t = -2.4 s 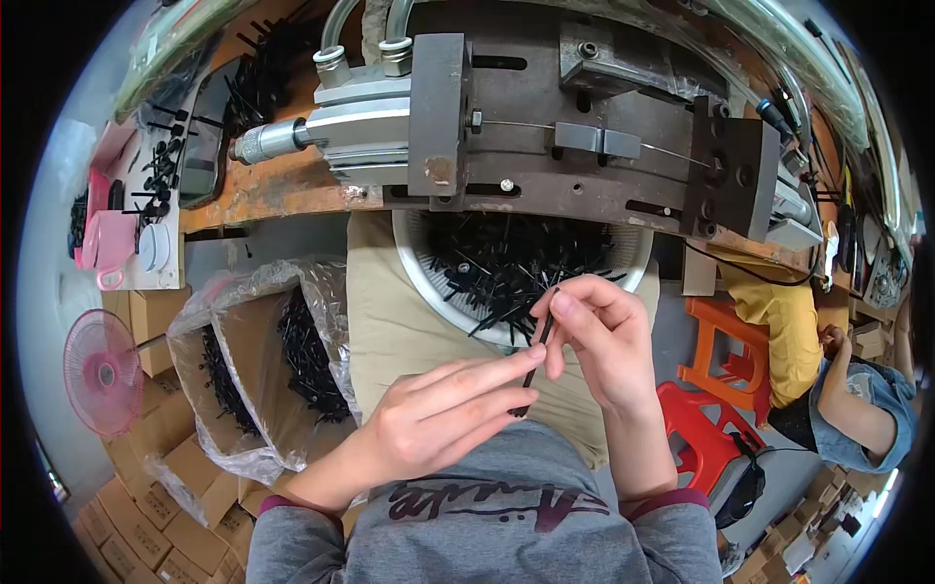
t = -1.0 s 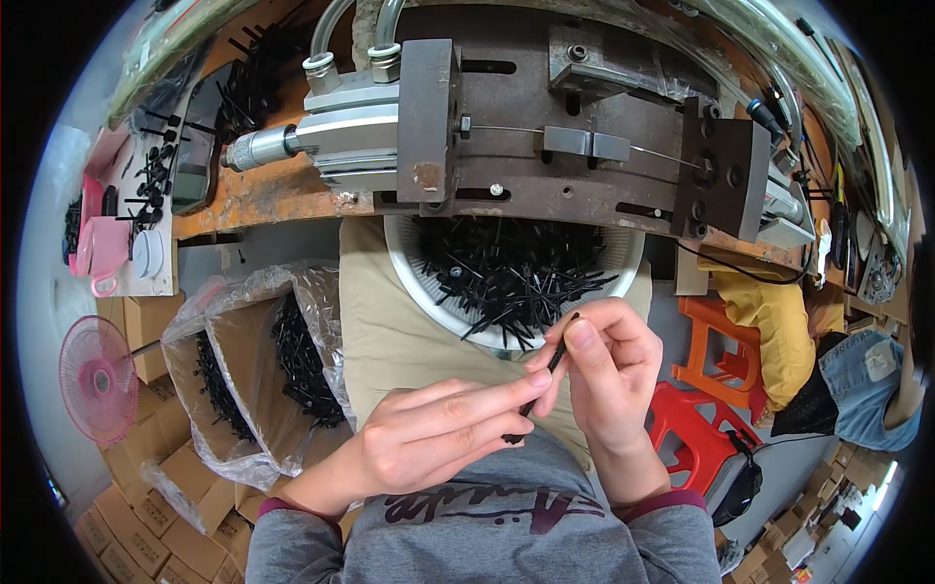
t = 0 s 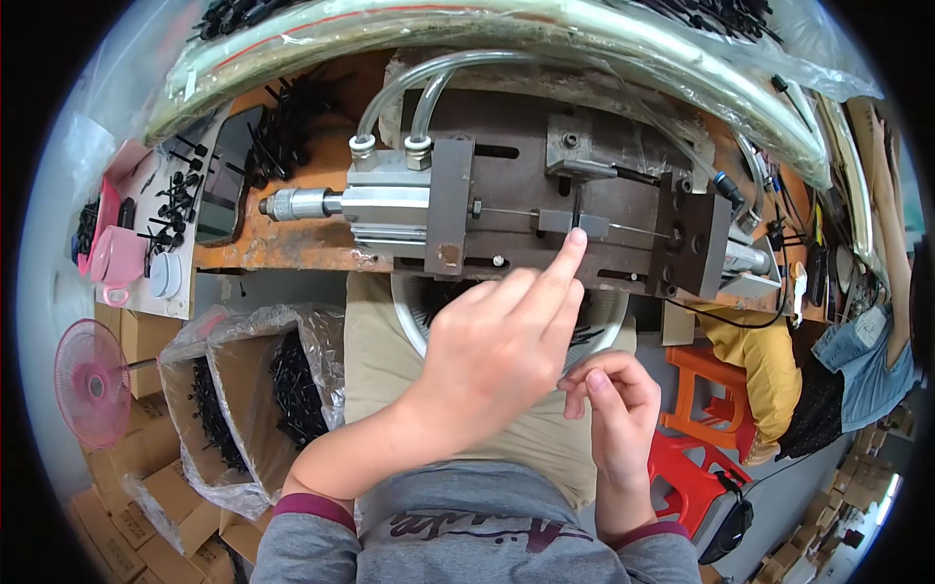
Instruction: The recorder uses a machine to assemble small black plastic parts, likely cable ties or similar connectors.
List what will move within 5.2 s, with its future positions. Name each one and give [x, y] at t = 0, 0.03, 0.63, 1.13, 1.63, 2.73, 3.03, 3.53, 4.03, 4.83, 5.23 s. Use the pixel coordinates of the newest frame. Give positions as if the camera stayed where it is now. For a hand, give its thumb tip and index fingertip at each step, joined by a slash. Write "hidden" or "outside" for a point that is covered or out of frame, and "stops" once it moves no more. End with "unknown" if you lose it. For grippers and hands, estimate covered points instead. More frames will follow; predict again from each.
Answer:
black plastic mascara wand: [577, 219] [575, 218] [575, 207] [555, 357] hidden hidden hidden hidden hidden hidden hidden
bunch of black plastic wands: hidden hidden hidden hidden hidden outside outside [643, 277] [557, 362] [480, 355] [472, 354]
left hand: [549, 329]/[562, 294] [553, 323]/[564, 290] [555, 304]/[563, 282] [529, 420]/[541, 397] [515, 425]/[529, 403] [489, 403]/[499, 387] [495, 409]/[503, 386] [558, 381]/[528, 251] [553, 398]/[551, 370] [504, 373]/[531, 376] [500, 377]/[522, 386]
right hand: [591, 375]/[578, 374] [593, 376]/[580, 376] [741, 87]/[749, 73] [635, 0]/outside [653, 6]/outside outside unknown

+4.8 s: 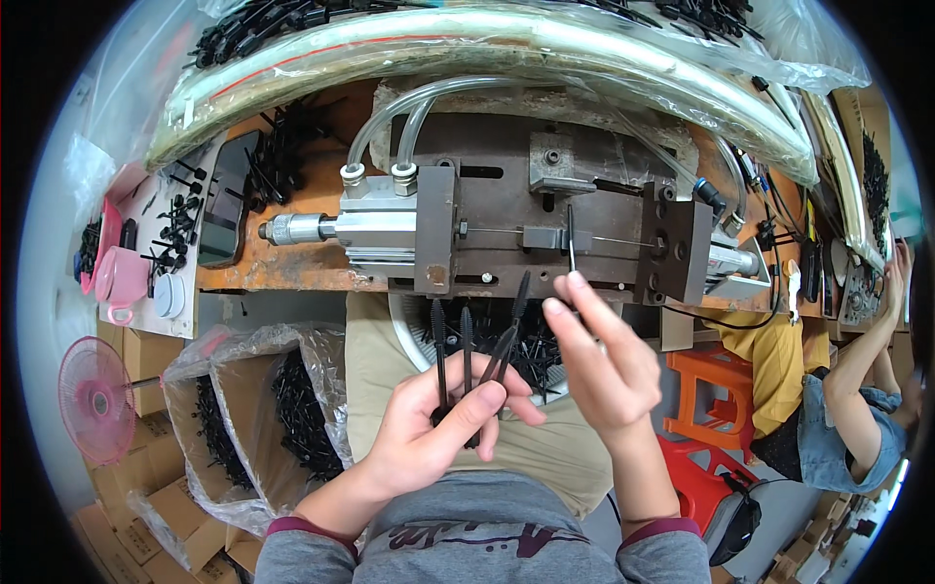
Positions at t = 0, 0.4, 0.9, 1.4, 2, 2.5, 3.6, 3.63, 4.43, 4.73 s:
bunch of black plastic wands: [472, 368] [464, 367] [455, 362] [492, 374] [422, 379] [410, 367] [434, 380] [430, 379] [427, 374] [434, 377]
black plastic mascara wand: [571, 255] [560, 242] [557, 237] hidden hidden hidden hidden hidden hidden hidden
black plastic mascara wand: hidden hidden hidden [539, 339] [559, 249] [562, 235] hidden hidden hidden hidden
black plastic mascara wand: hidden hidden hidden hidden hidden hidden [585, 278] [580, 278] [565, 248] [562, 243]
left hand: [495, 384]/[521, 386] [491, 389]/[513, 396] [485, 384]/[511, 372] [512, 381]/[534, 380] [445, 370]/[497, 392] [430, 381]/[477, 375] [462, 368]/[515, 332] [462, 368]/[514, 336] [464, 377]/[508, 370] [471, 379]/[514, 372]
right hand: [566, 333]/[558, 301] [557, 312]/[545, 281] [553, 319]/[549, 282] [536, 415]/[536, 392] [547, 332]/[545, 312] [562, 325]/[562, 302] [592, 336]/[592, 315] [588, 335]/[588, 314] [568, 334]/[558, 309] [569, 328]/[561, 302]

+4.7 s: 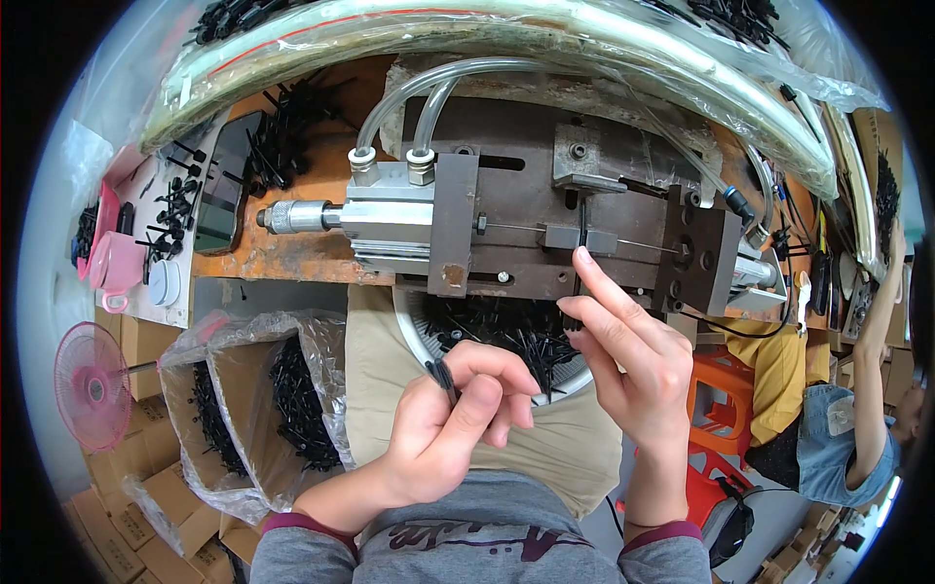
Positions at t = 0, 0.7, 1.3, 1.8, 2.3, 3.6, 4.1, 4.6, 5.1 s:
black plastic mascara wand: hidden hidden [602, 276] [581, 229] [583, 229] hidden hidden hidden hidden
black plastic mascara wand: hidden hidden [436, 374] [480, 361] [523, 336] [581, 220] [579, 221] hidden hidden
bunch of black plastic wands: hidden hidden hidden hidden hidden outside outside hidden [662, 345]
left hand: [485, 387]/[529, 378] [465, 372]/[543, 334] [495, 368]/[535, 322] [522, 427]/[531, 314] [495, 429]/[501, 359] [564, 329]/[572, 301] [561, 326]/[570, 303] [577, 406]/[580, 335] [544, 459]/[540, 393]
right hand: [584, 331]/[578, 304] [584, 329]/[578, 299] [578, 358]/[594, 332] [581, 331]/[581, 303] [578, 328]/[586, 294] [657, 16]/outside outside [799, 15]/[761, 13] [599, 363]/[595, 357]

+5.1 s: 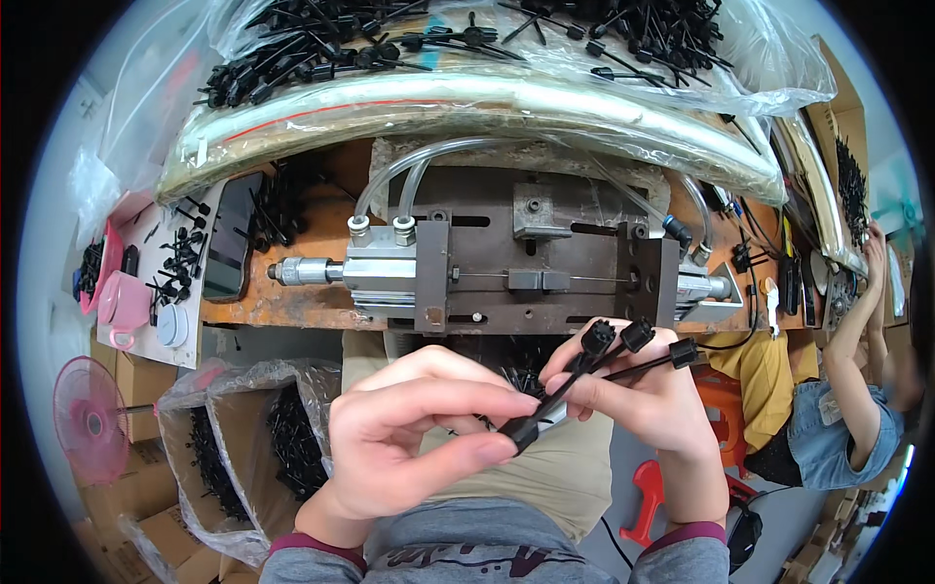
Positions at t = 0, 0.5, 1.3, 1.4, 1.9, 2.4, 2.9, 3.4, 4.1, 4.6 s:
bunch of black plastic wands: [614, 359] [664, 365] [650, 374] [650, 372] [654, 370] [672, 405] [601, 425] [647, 413] [592, 420] hidden
black plastic mascara wand: [545, 407] [529, 298] [541, 273] [540, 292] hidden hidden hidden hidden hidden hidden
black plastic mascara wand: hidden hidden hidden hidden [524, 307] [540, 274] [529, 343] hidden hidden hidden
black plastic mascara wand: hidden hidden hidden hidden hidden hidden hidden [539, 275] [528, 341] hidden
black plastic mascara wand: hidden hidden hidden hidden hidden hidden hidden hidden [584, 381] [540, 275]
left hand: [512, 451]/[506, 401] [523, 388]/[535, 352] [537, 371]/[542, 336] [549, 402]/[559, 356] [525, 391]/[529, 359] [538, 359]/[538, 332] [576, 455]/[585, 413] [533, 362]/[537, 334] [576, 448]/[579, 406] [528, 360]/[536, 333]
right hand: [561, 380]/[556, 375] [637, 366]/[632, 353] [645, 364]/[631, 358] [643, 361]/[628, 356] [645, 360]/[632, 352] [617, 388]/[643, 372] [582, 393]/[594, 360] [619, 361]/[628, 341] [573, 374]/[595, 340] [697, 410]/[636, 368]

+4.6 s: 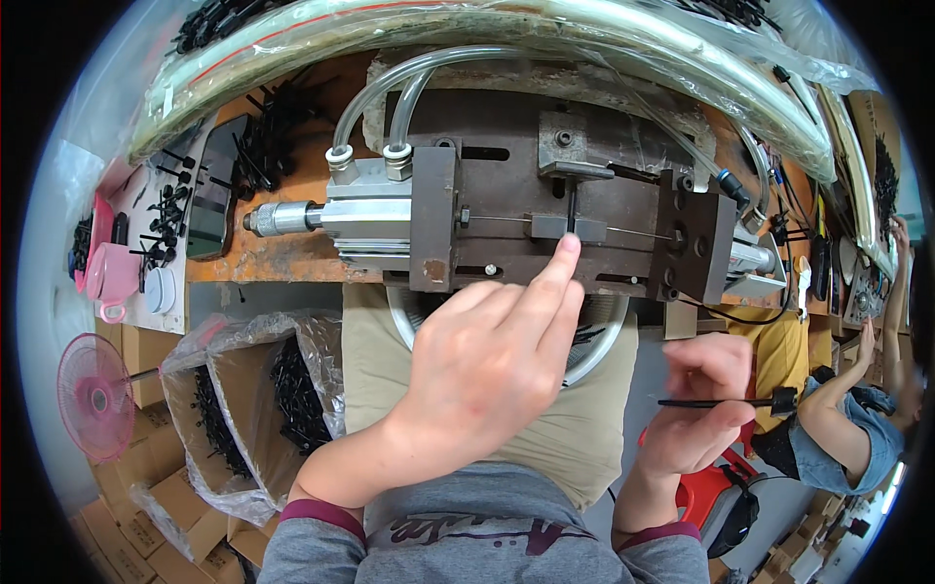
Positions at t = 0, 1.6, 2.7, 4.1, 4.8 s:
black plastic mascara wand: [728, 403] [590, 256] hidden hidden hidden
white basket of black parts: [505, 318] [497, 318] [495, 293] [502, 310] [503, 326]
left hand: [552, 323]/[564, 292] [522, 405]/[533, 372] [430, 306]/[397, 267] unknown
right hand: [744, 408]/[677, 344] [578, 309]/[587, 285] [501, 358]/[489, 322] [512, 391]/[508, 363] [472, 423]/[462, 405]

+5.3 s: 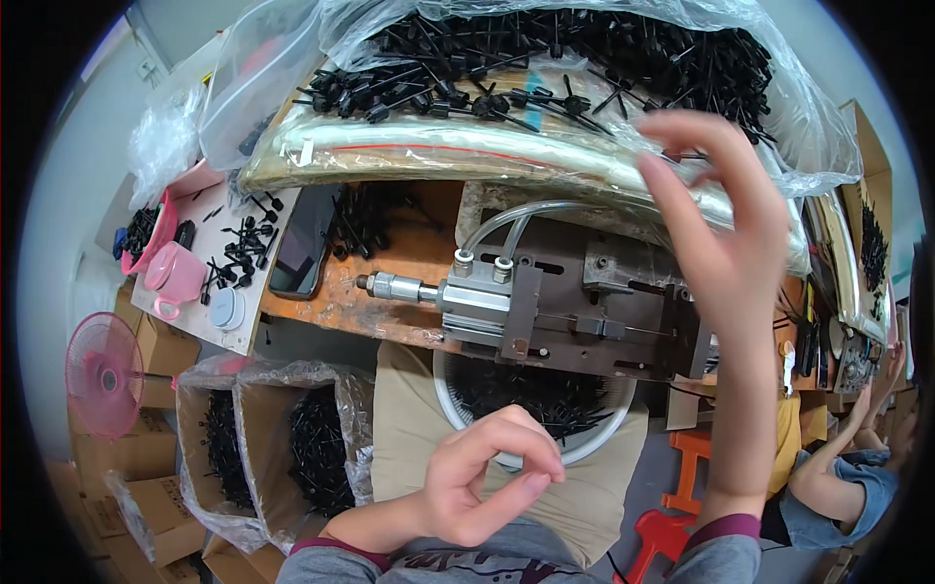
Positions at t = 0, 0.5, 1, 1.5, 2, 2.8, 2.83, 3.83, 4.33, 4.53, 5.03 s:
bunch of black plastic wands: [533, 109] [551, 90] [659, 289] [630, 422] [675, 412] [631, 415] [629, 415] [677, 405] [673, 407] [652, 411] [636, 412]
black plastic mascara wand: hidden hidden hidden hidden [602, 321] [530, 456] [535, 465] hidden hidden [504, 414] [523, 444]
black plastic mascara wand: hidden hidden hidden hidden hidden hidden hidden [600, 321] [603, 361] [593, 420] hidden
left hand: [540, 479]/[552, 464] [551, 474]/[567, 464] [553, 402]/[556, 330] [593, 452]/[615, 417] [588, 393]/[597, 369] [593, 460]/[607, 424] [596, 470]/[611, 433] [577, 395]/[592, 372] [582, 431]/[594, 402] [575, 454]/[583, 412] [580, 432]/[577, 434]
right hand: [657, 164]/[658, 138] [579, 108]/[571, 93] [670, 273]/[673, 242] [626, 406]/[631, 382] [655, 393]/[670, 377] [621, 404]/[632, 385] [618, 407]/[629, 386] [671, 408]/[654, 396] [660, 410]/[648, 393] [640, 414]/[632, 396] [627, 408]/[611, 395]

